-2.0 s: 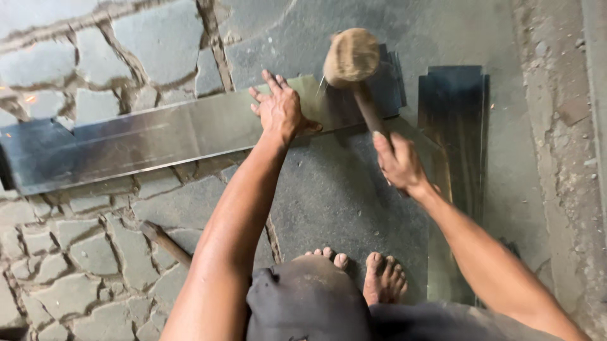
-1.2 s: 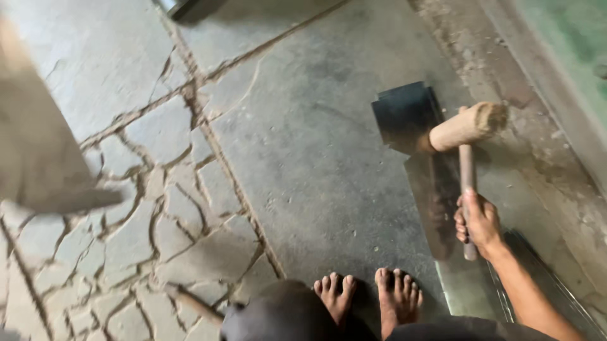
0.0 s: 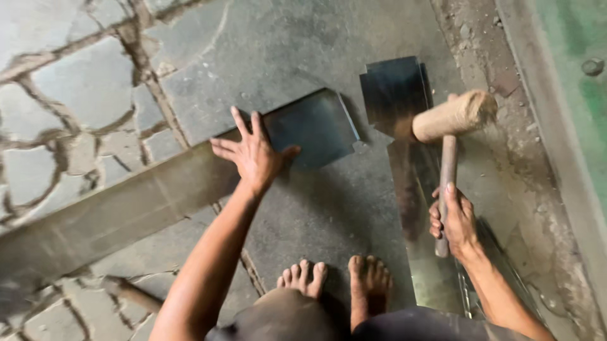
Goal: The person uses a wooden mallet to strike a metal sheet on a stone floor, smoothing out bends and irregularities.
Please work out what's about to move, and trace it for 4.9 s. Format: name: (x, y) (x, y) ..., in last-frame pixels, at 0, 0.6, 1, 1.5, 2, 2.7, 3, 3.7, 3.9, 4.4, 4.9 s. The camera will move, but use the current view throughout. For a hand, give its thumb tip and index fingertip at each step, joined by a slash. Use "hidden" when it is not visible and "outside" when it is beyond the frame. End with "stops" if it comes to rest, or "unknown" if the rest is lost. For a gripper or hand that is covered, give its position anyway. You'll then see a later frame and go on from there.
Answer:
wooden mallet: (451, 140) (387, 118) (439, 100) (368, 95) (393, 135) (373, 116) (372, 101) (385, 84) (377, 104) (372, 115) (376, 133)
long notched metal sheet: (156, 199) (158, 162) (162, 154) (155, 154) (160, 162) (159, 154) (156, 154) (145, 158) (153, 164) (152, 173) (147, 162)
left hand: (295, 147)/(252, 104) (288, 137)/(248, 94) (290, 138)/(253, 92) (289, 139)/(253, 93) (287, 139)/(251, 93) (285, 138)/(250, 91) (286, 136)/(248, 89) (285, 138)/(248, 92) (284, 137)/(247, 92) (258, 149)/(231, 92) (256, 151)/(213, 102)
right hand: (453, 184)/(438, 194) (389, 184)/(373, 193) (426, 160)/(400, 169) (377, 147)/(370, 163) (392, 180)/(384, 190) (383, 178)/(378, 190) (384, 161)/(379, 175) (385, 137)/(380, 150) (384, 161)/(381, 172) (386, 171)/(384, 183) (378, 188)/(374, 198)

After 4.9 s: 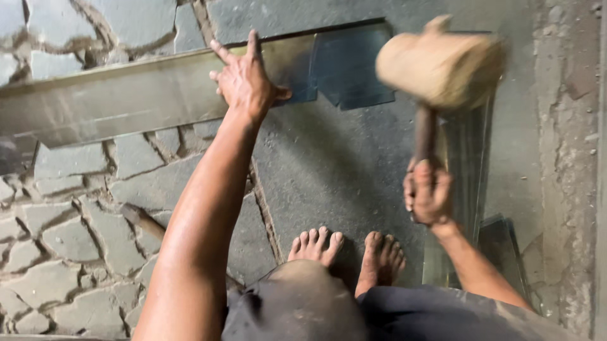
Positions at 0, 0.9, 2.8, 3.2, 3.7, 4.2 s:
wooden mallet: (432, 99) (387, 112) outside (502, 154) (423, 184) (413, 97)
long notched metal sheet: (171, 90) (162, 111) hidden (330, 96) (334, 92) (336, 67)
left hand: (288, 99)/(249, 32) (287, 106)/(244, 43) unknown
right hand: (419, 163)/(409, 173) (403, 182)/(398, 195) (605, 269)/(538, 246) (471, 228)/(444, 232) (441, 242)/(425, 250) (442, 160)/(418, 175)

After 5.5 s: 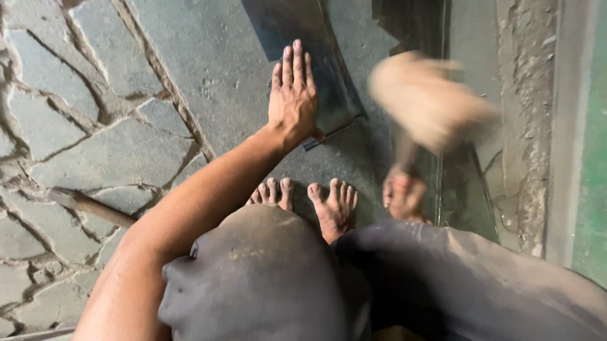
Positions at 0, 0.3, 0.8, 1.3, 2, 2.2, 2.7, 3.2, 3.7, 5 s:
wooden mallet: (422, 118) (397, 125) (455, 81) (400, 39) (403, 109) (436, 133) (437, 149) outside (599, 55) (401, 129)
long notched metal sheet: (289, 28) (291, 30) (303, 9) (307, 27) (318, 50) (322, 54) (322, 46) (312, 21) (324, 41) (314, 49)
left hand: (321, 142)/(301, 57) (319, 144)/(301, 58) (339, 171)/(328, 96) (335, 154)/(314, 66) (337, 153)/(315, 67) (337, 153)/(315, 69) (339, 156)/(316, 72) (346, 121)/(307, 38) (316, 95)/(290, 7) (340, 159)/(317, 74)
right hand: (404, 171)/(393, 185) (392, 179)/(384, 190) (438, 161)/(418, 163) (414, 118)/(395, 137) (411, 172)/(402, 181) (412, 186)/(402, 190) (410, 202)/(406, 201) (581, 144)/(527, 122) (466, 122)/(440, 123) (404, 184)/(394, 192)

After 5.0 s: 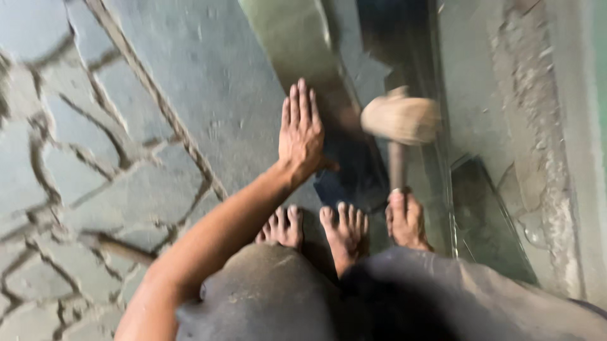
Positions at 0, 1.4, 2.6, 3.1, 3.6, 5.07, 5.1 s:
wooden mallet: (398, 134) outside (463, 64) (405, 106) (413, 93) (539, 28) (553, 20)
long notched metal sheet: (305, 62) (315, 43) (326, 61) (317, 48) (312, 37) (332, 73) (331, 56)
left hand: (336, 167)/(309, 86) (311, 79)/outside (319, 96)/outside (316, 92)/outside (316, 97)/outside (339, 143)/(332, 96) (328, 119)/(321, 71)
right hand: (402, 190)/(393, 197) (404, 31)/(385, 61) (418, 148)/(403, 156) (404, 169)/(397, 176) (407, 154)/(401, 160) (493, 138)/(466, 134) (494, 143)/(467, 136)

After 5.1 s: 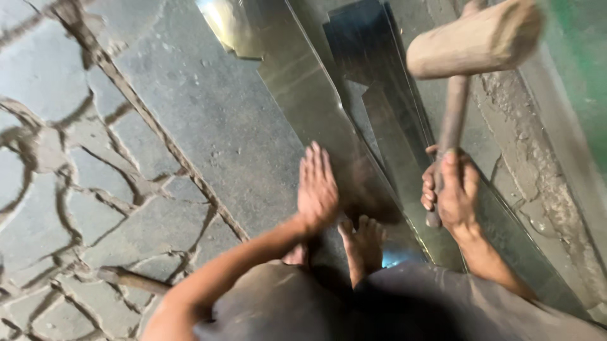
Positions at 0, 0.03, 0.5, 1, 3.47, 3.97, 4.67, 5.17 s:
wooden mallet: (465, 68) (471, 62) (419, 49) (385, 7) (457, 122) (381, 114) (364, 72) (409, 70)
long notched metal sheet: (318, 123) (314, 111) (310, 106) (303, 96) hidden hidden (311, 110) (313, 111)
left hand: (335, 179)/(321, 142) (321, 160)/(308, 124) (287, 94)/(237, 27) (287, 95)/(237, 21) unknown
right hand: (456, 154)/(437, 154) (457, 158)/(437, 155) (420, 141)/(397, 153) (392, 66)/(370, 85) (428, 192)/(415, 197) (409, 168)/(404, 178) (389, 144)/(384, 156) (377, 124)/(374, 138)

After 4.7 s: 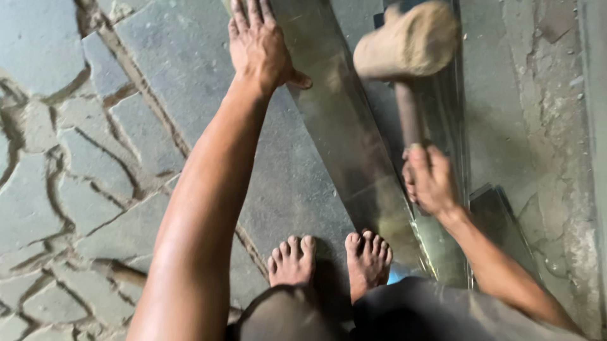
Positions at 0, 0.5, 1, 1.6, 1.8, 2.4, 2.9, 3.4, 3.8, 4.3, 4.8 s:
wooden mallet: (405, 68) (465, 75) outside outside outside outside (491, 81) stops
long notched metal sheet: (332, 109) (335, 112) (332, 118) (331, 114) (332, 119) (338, 115) (373, 161) stops
long notched metal sheet stack: (438, 137) (438, 137) (438, 137) (438, 137) (438, 137) (438, 137) (438, 137) (438, 137) (428, 197) (451, 203) (362, 177)
left hand: (307, 87)/outside (305, 91)/outside (303, 88)/outside (301, 87)/outside (299, 88)/outside (297, 88)/(260, 1) (314, 124)/(315, 76) (321, 166)/(319, 123) (315, 183)/(319, 131) (290, 172)/(283, 134) (290, 193)/(287, 155)
right hand: (420, 162)/(410, 170) (409, 137)/(403, 148) (388, 78)/(386, 94) (380, 19)/(379, 51) (380, 13)/(375, 39) (426, 14)/(417, 37) (431, 183)/(458, 177) (409, 191)/(432, 183) (415, 168)/(427, 177) (456, 187)/(466, 176) (440, 233)/(476, 224)

